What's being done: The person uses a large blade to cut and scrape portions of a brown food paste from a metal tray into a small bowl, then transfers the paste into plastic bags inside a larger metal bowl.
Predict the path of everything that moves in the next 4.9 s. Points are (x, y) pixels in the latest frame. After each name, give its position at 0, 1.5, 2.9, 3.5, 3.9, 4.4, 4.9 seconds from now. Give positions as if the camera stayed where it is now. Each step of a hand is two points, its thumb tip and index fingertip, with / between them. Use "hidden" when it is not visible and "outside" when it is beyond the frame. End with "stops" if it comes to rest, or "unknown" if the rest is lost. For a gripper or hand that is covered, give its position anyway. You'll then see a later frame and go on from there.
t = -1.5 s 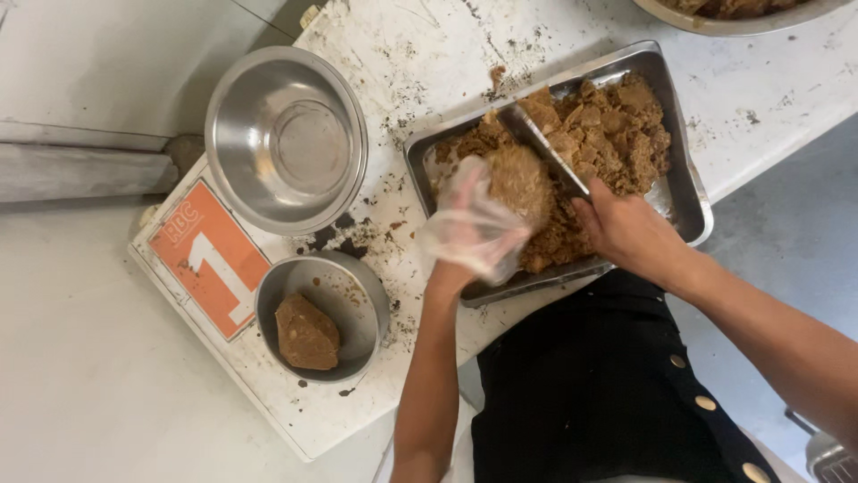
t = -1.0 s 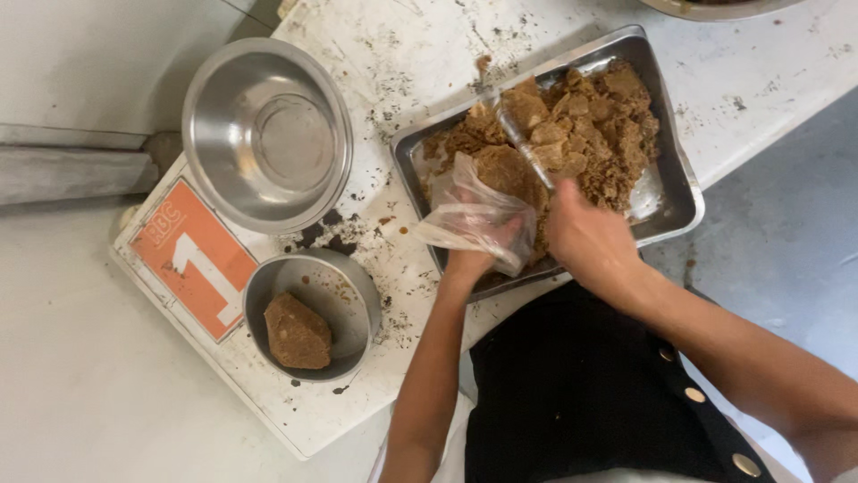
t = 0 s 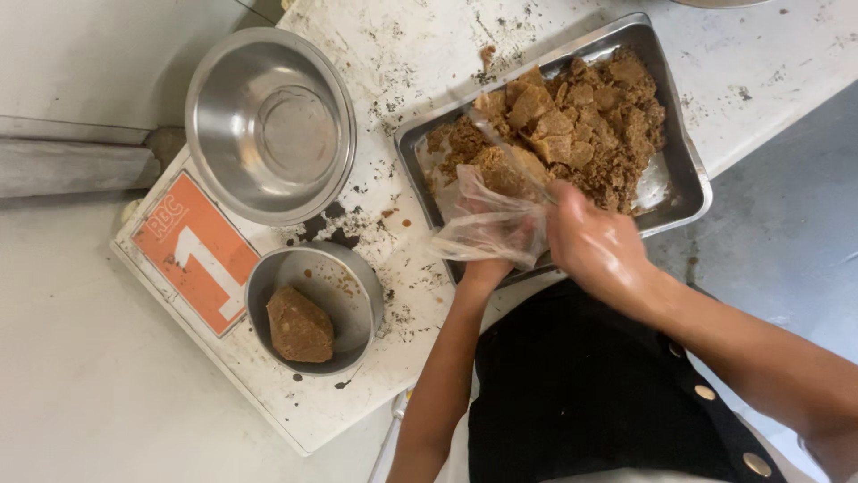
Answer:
steel cleaver with black handle: (509, 154) (558, 148) (543, 157) (524, 137) (512, 142) (528, 144) (556, 134)
rounded lump of brown paste: (509, 176) (516, 175) (515, 186) (513, 185) (515, 182) (511, 179) (531, 165)
left hand: (533, 221)/(513, 197) (518, 240)/(497, 194) (512, 205)/(479, 183) (527, 214)/(484, 171) (528, 207)/(496, 170) (521, 204)/(497, 176) (529, 193)/(505, 165)
right hand: (561, 215)/(567, 197) (591, 212)/(607, 205) (579, 220)/(597, 212) (573, 216)/(585, 199) (562, 207)/(574, 183) (577, 197)/(583, 188) (597, 198)/(607, 181)

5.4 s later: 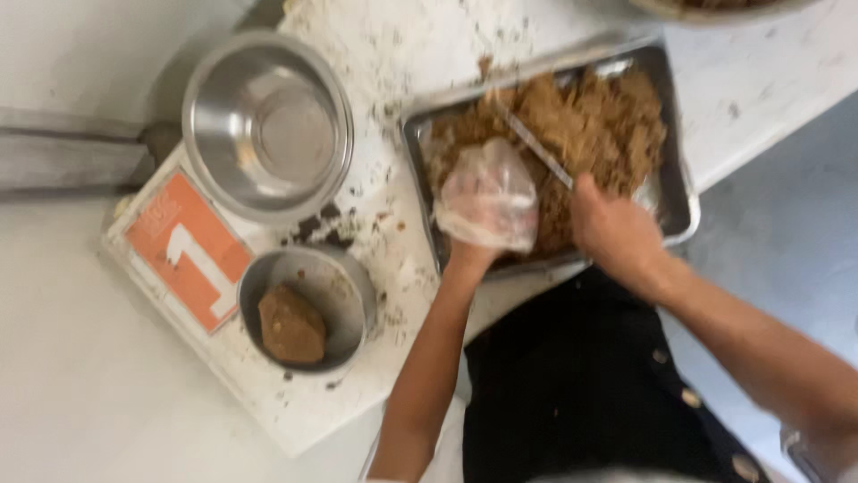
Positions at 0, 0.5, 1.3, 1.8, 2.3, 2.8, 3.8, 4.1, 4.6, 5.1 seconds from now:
steel cleaver with black handle: (539, 148) (543, 140) (528, 162) (487, 172) (517, 151) (555, 146) (514, 157) (524, 148) (547, 144) (545, 157)
rounded lump of brown paste: (526, 172) (527, 171) (491, 199) (492, 191) (490, 195) (510, 176) (504, 173) (499, 172) (507, 190) (512, 188)
left hand: (522, 198)/(500, 170) (523, 204)/(503, 177) (498, 229)/(478, 204) (509, 219)/(489, 198) (493, 187)/(465, 176) (519, 209)/(505, 195) (521, 199)/(513, 198) (524, 190)/(508, 200) (514, 217)/(513, 222) (502, 214)/(476, 188)
right hand: (575, 205)/(586, 185) (584, 195)/(592, 181) (563, 211)/(575, 203) (544, 223)/(549, 214) (555, 211)/(569, 205) (578, 221)/(596, 198) (561, 224)/(570, 202) (565, 219)/(577, 204) (576, 209)/(588, 198) (569, 214)/(582, 201)

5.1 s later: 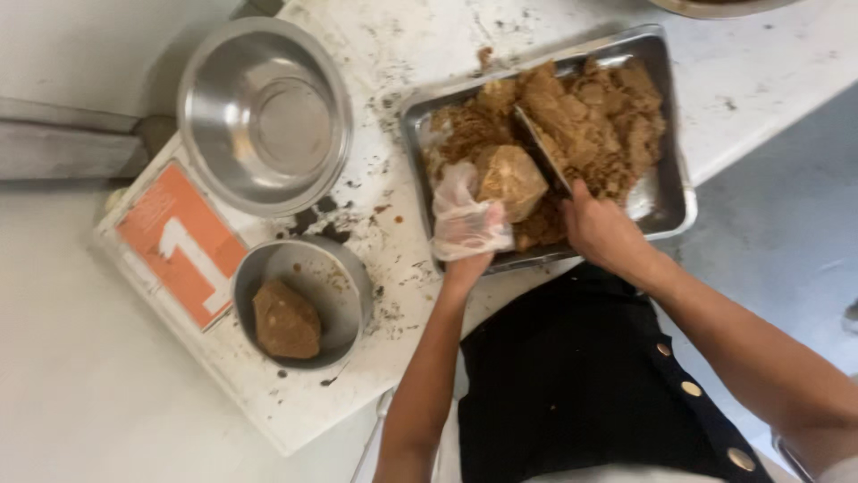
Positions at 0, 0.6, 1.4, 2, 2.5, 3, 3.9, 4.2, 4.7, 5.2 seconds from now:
steel cleaver with black handle: (543, 152) (492, 159) (512, 139) (522, 162) (509, 180) (526, 153) (532, 133) (532, 131) (523, 128) (519, 129)
rounded lump of brown paste: (509, 182) (506, 175) (499, 197) (498, 194) (492, 204) (478, 180) (499, 169) (498, 174) (483, 189) (480, 190)
left hand: (499, 208)/(474, 182) (516, 203)/(512, 204) (487, 210)/(486, 210) (485, 220)/(487, 218) (482, 232)/(481, 226) (450, 209)/(461, 198) (508, 191)/(477, 168) (502, 193)/(477, 174) (486, 204)/(457, 181) (482, 209)/(451, 181)
right hand: (566, 208)/(579, 195) (554, 208)/(556, 188) (559, 211)/(569, 189) (554, 217)/(570, 215) (552, 230)/(556, 215) (555, 204)/(570, 197) (560, 208)/(571, 186) (564, 200)/(580, 194) (561, 202)/(573, 199) (552, 196)/(570, 186)

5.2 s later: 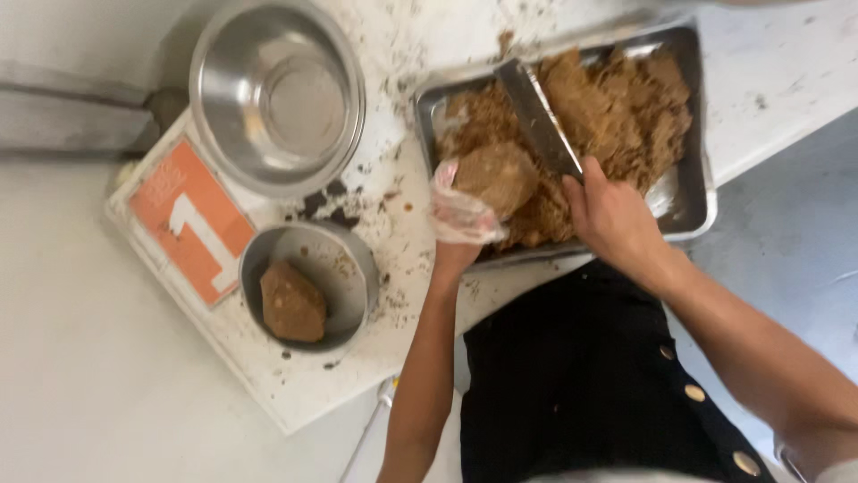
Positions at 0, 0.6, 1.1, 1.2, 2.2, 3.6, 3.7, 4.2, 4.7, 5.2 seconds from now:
steel cleaver with black handle: (540, 118) (533, 139) (550, 123) (510, 141) (526, 144) (524, 140) (524, 145) (526, 127) (561, 111) (528, 158)
rounded lump of brown paste: (496, 180) (485, 179) (506, 164) (499, 164) (503, 164) (506, 160) (509, 163) (505, 162) (477, 182) (483, 195)
left hand: (496, 200)/(466, 169) (465, 207)/(445, 175) (513, 183)/(488, 160) (515, 183)/(496, 166) (534, 200)/(476, 160) (541, 202)/(510, 182) (541, 198)/(494, 169) (534, 202)/(511, 192) (483, 217)/(476, 212) (488, 231)/(471, 212)
right hand: (570, 190)/(589, 181) (558, 200)/(565, 195) (578, 206)/(588, 186) (564, 206)/(566, 184) (568, 200)/(574, 190) (562, 203)/(576, 197) (563, 204)/(574, 197) (569, 198)/(579, 189) (588, 179)/(603, 167) (571, 204)/(586, 201)

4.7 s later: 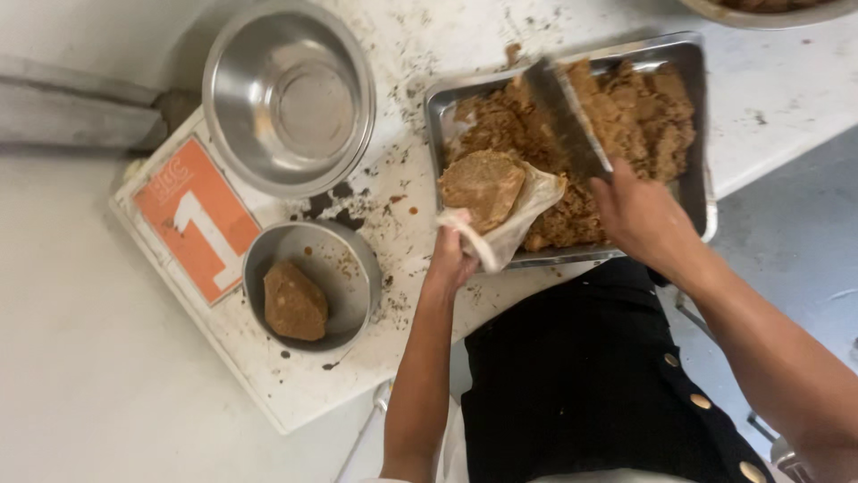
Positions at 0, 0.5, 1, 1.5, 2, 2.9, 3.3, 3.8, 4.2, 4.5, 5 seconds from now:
steel cleaver with black handle: (567, 119) (533, 162) (538, 169) (544, 171) (558, 153) (557, 178) (582, 145) (585, 154) (754, 34) outside outside
rounded lump of brown paste: (481, 188) (487, 201) (500, 204) (489, 224) (481, 217) (501, 253) (398, 286) (319, 273) stops
left hand: (486, 222)/(479, 218) (491, 236)/(474, 218) (487, 248)/(480, 203) (486, 246)/(478, 202) (486, 245)/(477, 205) (482, 251)/(468, 213) (360, 309)/(333, 293) (334, 313)/(305, 307) (350, 291)/(318, 275) (469, 234)/(438, 200) (552, 199)/(530, 182)
right hand: (593, 186)/(607, 175) (575, 210)/(590, 207) (583, 217)/(595, 212) (581, 221)/(594, 211) (595, 221)/(598, 210) (597, 230)/(609, 222) (620, 202)/(634, 207) (624, 204)/(646, 211) (765, 102)/(781, 111) outside (597, 243)/(586, 234)

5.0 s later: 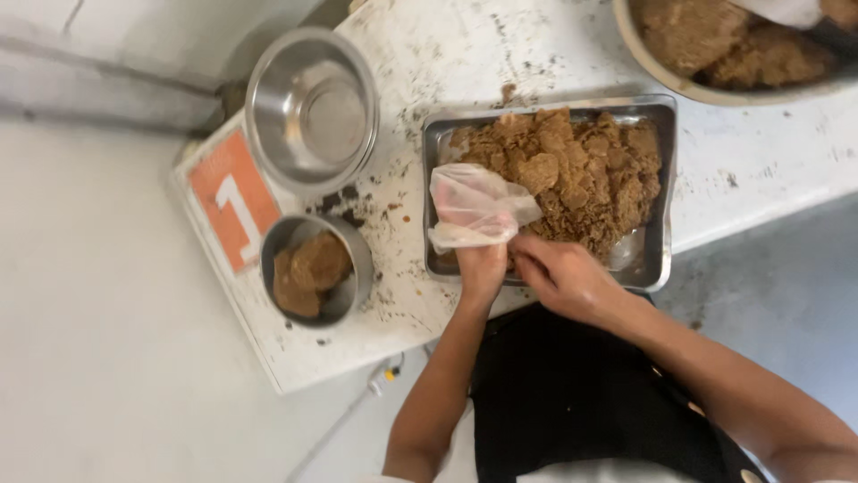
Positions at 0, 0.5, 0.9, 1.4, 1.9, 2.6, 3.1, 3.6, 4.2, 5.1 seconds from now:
round perforated metal strainer: hidden outside outside outside (800, 349) (632, 257) (740, 266) (746, 260) (751, 252) (742, 212)
handful of brown paste shavings: hidden hidden hidden hidden (599, 154) (599, 248) (693, 267) (713, 260) (714, 242) (765, 227)
left hand: (504, 225)/(488, 207) (519, 218)/(519, 211) (520, 187)/(520, 176) (527, 163)/(529, 150) (580, 162)/(584, 150) (541, 239)/(581, 223) (476, 227)/(503, 217) (501, 187)/(531, 190) (592, 276)/(608, 240) (702, 266)/(726, 211)
right hand: (516, 270)/(508, 261) (512, 298)/(516, 282) (692, 334)/(668, 316) unknown

